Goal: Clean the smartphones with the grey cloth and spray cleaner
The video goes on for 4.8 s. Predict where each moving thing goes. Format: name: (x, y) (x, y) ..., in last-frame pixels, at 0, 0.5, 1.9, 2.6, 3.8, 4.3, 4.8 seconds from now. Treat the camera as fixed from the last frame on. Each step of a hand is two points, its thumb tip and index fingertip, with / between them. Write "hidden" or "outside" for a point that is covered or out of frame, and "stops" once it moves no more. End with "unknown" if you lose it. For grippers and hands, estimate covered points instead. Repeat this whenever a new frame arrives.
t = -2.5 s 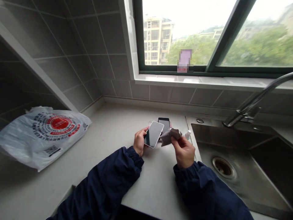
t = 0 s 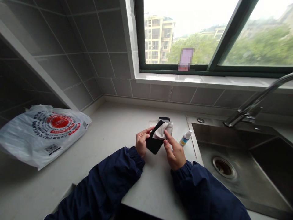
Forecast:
pale pink smartphone: (156, 137) (156, 133) (154, 134) (153, 129) stops
grey cloth: (163, 131) (157, 137) (162, 134) (159, 156) (158, 157) (161, 153) (170, 159)
left hand: (150, 135)/(155, 127) (148, 134)/(153, 127) (148, 133)/(153, 126) (149, 129)/(147, 123) (155, 137)/(142, 116) (154, 138)/(147, 119) (154, 137)/(147, 118)
right hand: (165, 141)/(164, 130) (159, 145)/(156, 138) (163, 142)/(162, 134) (158, 146)/(166, 156) (157, 149)/(164, 158) (162, 145)/(168, 154) (163, 142)/(173, 134)

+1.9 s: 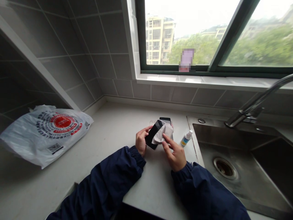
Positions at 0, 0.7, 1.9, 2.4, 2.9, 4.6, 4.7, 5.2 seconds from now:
pale pink smartphone: (155, 134) (154, 129) (155, 128) (155, 128) (155, 128) (157, 127) stops
black smartphone: (166, 122) (166, 122) (166, 122) (166, 122) (166, 122) (167, 128) (165, 127) (152, 133)
grey cloth: (163, 134) (160, 156) (159, 156) (162, 153) (170, 158) stops
left hand: (149, 133)/(153, 127) (149, 129)/(148, 123) (156, 138)/(143, 117) (155, 138)/(148, 119) (155, 138)/(148, 119) (150, 129)/(148, 119) (148, 125)/(149, 120) (141, 123)/(156, 124)
right hand: (164, 142)/(163, 135) (159, 146)/(167, 157) (157, 149)/(165, 159) (162, 146)/(168, 154) (163, 142)/(174, 135) (170, 137)/(168, 139) (169, 137)/(166, 138) (161, 143)/(156, 145)

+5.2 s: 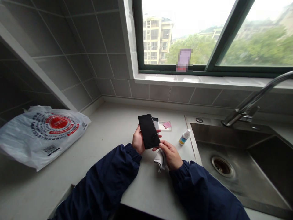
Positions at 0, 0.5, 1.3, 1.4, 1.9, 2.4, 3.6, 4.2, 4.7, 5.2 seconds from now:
black smartphone: (149, 131) (146, 130) (154, 139) (154, 139) (152, 136) (151, 136) (156, 143) (155, 147) (153, 145) (154, 141)
grey cloth: (160, 159) (162, 150) (171, 137) (171, 137) (167, 139) (164, 143) (168, 128) (159, 128) (153, 131) (151, 137)
left hand: (139, 123)/(154, 123) (139, 123)/(153, 122) (149, 127)/(165, 135) (149, 127)/(164, 133) (146, 126)/(163, 132) (145, 125)/(162, 131) (153, 130)/(168, 138) (154, 132)/(165, 130) (153, 133)/(161, 129) (150, 133)/(160, 135)
right hand: (159, 142)/(155, 144) (164, 142)/(162, 136) (172, 142)/(172, 128) (171, 141)/(172, 127) (170, 139)/(172, 128) (165, 137)/(163, 138) (166, 138)/(164, 129) (154, 143)/(156, 126) (151, 144)/(150, 129) (150, 151)/(148, 135)

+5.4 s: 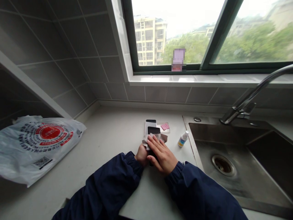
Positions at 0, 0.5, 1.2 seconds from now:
grey cloth: (150, 141) (157, 133) (154, 138)
left hand: (149, 138)/(159, 138) (154, 138)/(160, 132) (151, 136)/(160, 135)
right hand: (150, 155)/(148, 139) (154, 150)/(157, 132) (154, 151)/(151, 137)

